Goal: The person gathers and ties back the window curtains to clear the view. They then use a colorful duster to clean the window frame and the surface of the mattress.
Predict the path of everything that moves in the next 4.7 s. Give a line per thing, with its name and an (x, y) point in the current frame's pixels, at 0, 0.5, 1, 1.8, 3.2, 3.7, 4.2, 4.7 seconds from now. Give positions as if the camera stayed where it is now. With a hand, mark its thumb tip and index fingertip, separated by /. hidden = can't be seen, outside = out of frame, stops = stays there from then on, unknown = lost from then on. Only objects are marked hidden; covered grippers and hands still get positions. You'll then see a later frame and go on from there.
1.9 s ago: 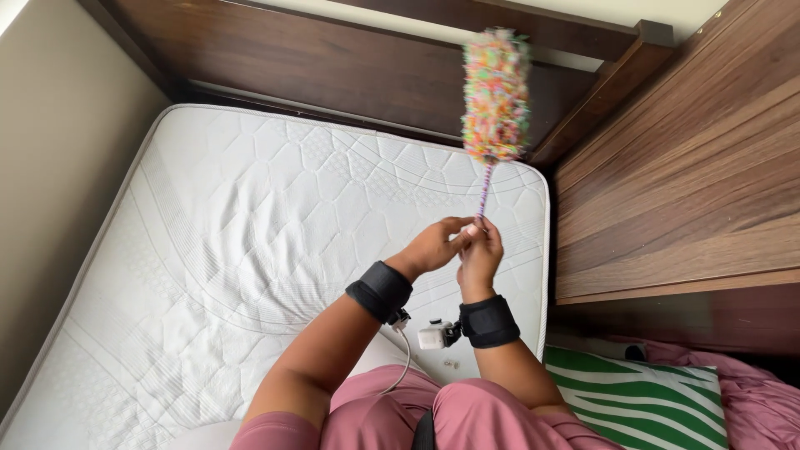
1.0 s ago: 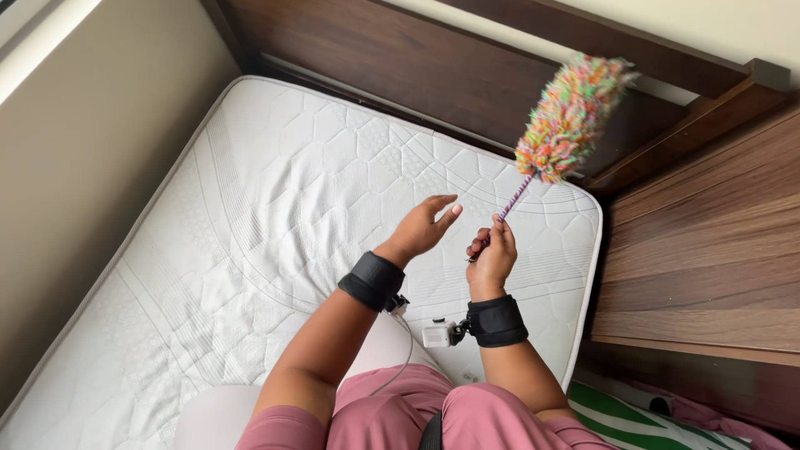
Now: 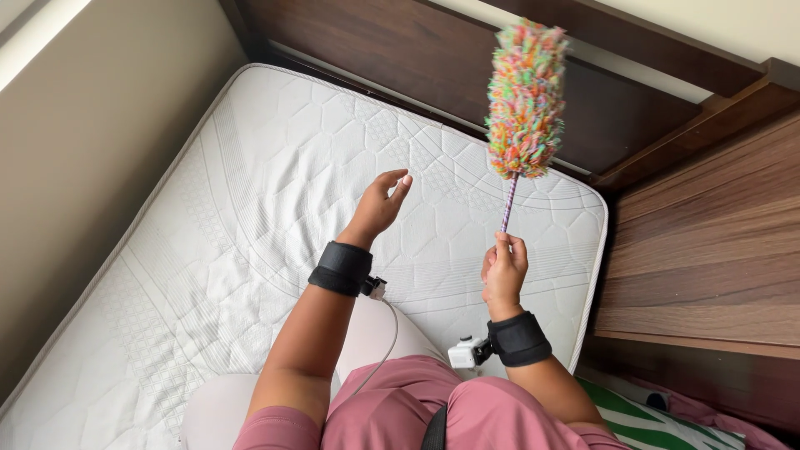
colorful fluffy duster with purple handle: (524, 117) (732, 131) (464, 62) (292, 122) (219, 123) (276, 126) (286, 139) (250, 178)
left hand: (410, 179)/(408, 173) (417, 176)/(411, 169) (405, 181)/(400, 172) (274, 236)/(264, 237) (289, 282)/(251, 281) (290, 284)/(254, 283) (286, 284)/(250, 285) (255, 292)/(244, 291)
right hand: (504, 235)/(497, 239) (613, 203)/(653, 188) (469, 176)/(478, 145) (363, 192)/(358, 177) (301, 212)/(300, 196) (315, 204)/(320, 187) (326, 223)/(332, 207) (303, 260)/(303, 246)

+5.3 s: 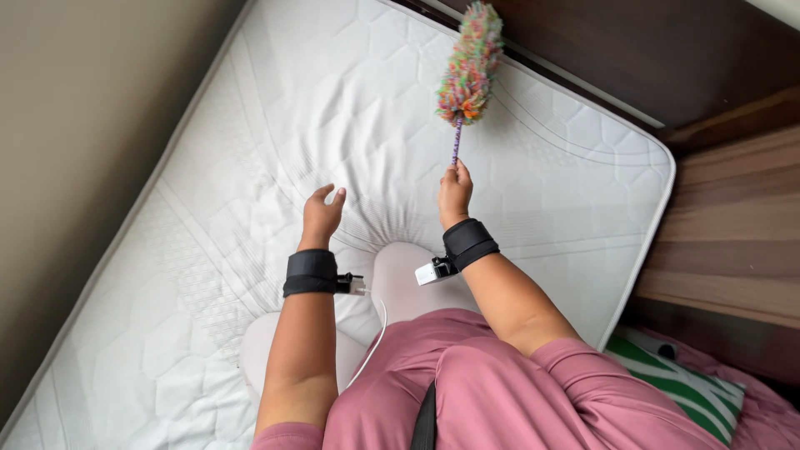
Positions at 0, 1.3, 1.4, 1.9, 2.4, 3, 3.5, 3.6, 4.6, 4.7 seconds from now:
colorful fluffy duster with purple handle: (468, 79) (413, 22) (422, 44) (344, 41) (325, 53) stops
left hand: (341, 188)/(328, 186) (347, 192)/(336, 193) (351, 190)/(339, 188) (365, 164)/(347, 159) (377, 156)/(338, 144) (387, 165)/(349, 166) (385, 170)/(351, 173) (383, 171)/(350, 174) (382, 160)/(347, 168) (382, 162)/(346, 167)
right hand: (449, 163)/(445, 156) (413, 116)/(414, 103) (410, 129)/(414, 119) (406, 133)/(406, 120) (429, 60)/(426, 45) (420, 49)/(410, 24) (405, 53)/(395, 30) (411, 50)/(411, 37) (424, 31)/(426, 37) (423, 26)/(424, 33)

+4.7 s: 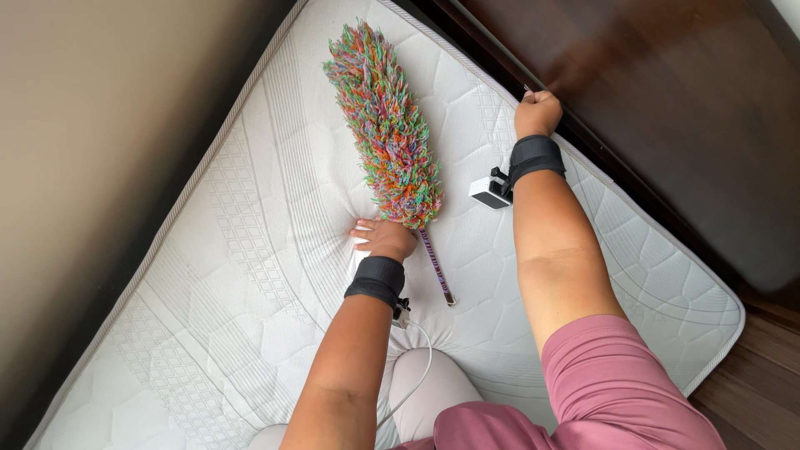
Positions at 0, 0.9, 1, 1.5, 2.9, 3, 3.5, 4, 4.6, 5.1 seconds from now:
colorful fluffy duster with purple handle: (392, 144) (402, 190) (383, 193) (518, 284) (276, 270) (145, 314) (349, 289) (365, 255) (168, 285) (324, 240)
left hand: (414, 232)/(373, 217) (390, 279)/(377, 240) (381, 290)/(368, 257) (349, 304)/(335, 277) (188, 348)/(160, 325) (191, 346)/(165, 324) (186, 355)/(169, 335) (212, 343)/(192, 320) (228, 327)/(204, 301) (243, 324)/(221, 300)
right hand: (529, 91)/(527, 99) (425, 275)/(439, 265) (419, 272)/(432, 269) (482, 306)/(478, 312) (318, 300)/(319, 287) (266, 330)/(266, 314) (353, 303)/(357, 292) (364, 288)/(363, 282) (285, 329)/(285, 310) (341, 313)/(339, 306)

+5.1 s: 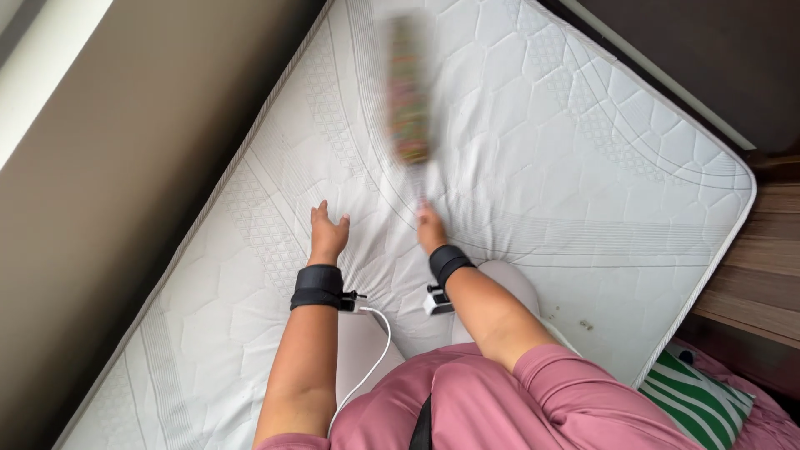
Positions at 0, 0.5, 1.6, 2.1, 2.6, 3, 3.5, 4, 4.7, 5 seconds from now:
colorful fluffy duster with purple handle: (409, 106) (553, 112) (456, 88) (521, 87) (517, 95) (518, 86) (484, 95) (393, 132) (385, 131) (383, 129)
left hand: (345, 216)/(321, 201) (337, 220)/(316, 202) (378, 202)/(362, 191) (454, 123)/(455, 115) (458, 121)/(460, 121) (392, 131)/(394, 141) (250, 209)/(193, 193) (312, 265)/(267, 228) (316, 267)/(265, 235) (320, 272)/(270, 238)
right hand: (422, 213)/(418, 208) (478, 175)/(489, 164) (446, 185)/(445, 186) (464, 189)/(479, 185) (464, 195)/(479, 191) (466, 193)/(481, 186) (451, 209)/(470, 196) (412, 235)/(425, 216) (415, 236)/(433, 216) (417, 235)/(434, 217)

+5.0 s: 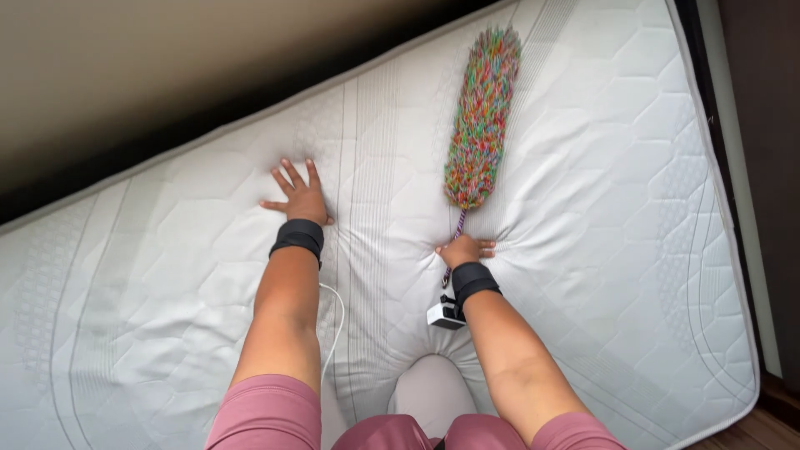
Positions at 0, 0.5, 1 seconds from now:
colorful fluffy duster with purple handle: (479, 135) (483, 141) (533, 147)
left hand: (331, 224)/(308, 160) (331, 234)/(327, 207) (252, 265)/(240, 244)
right hand: (436, 250)/(461, 244) (451, 231)/(469, 225) (486, 234)/(483, 236)

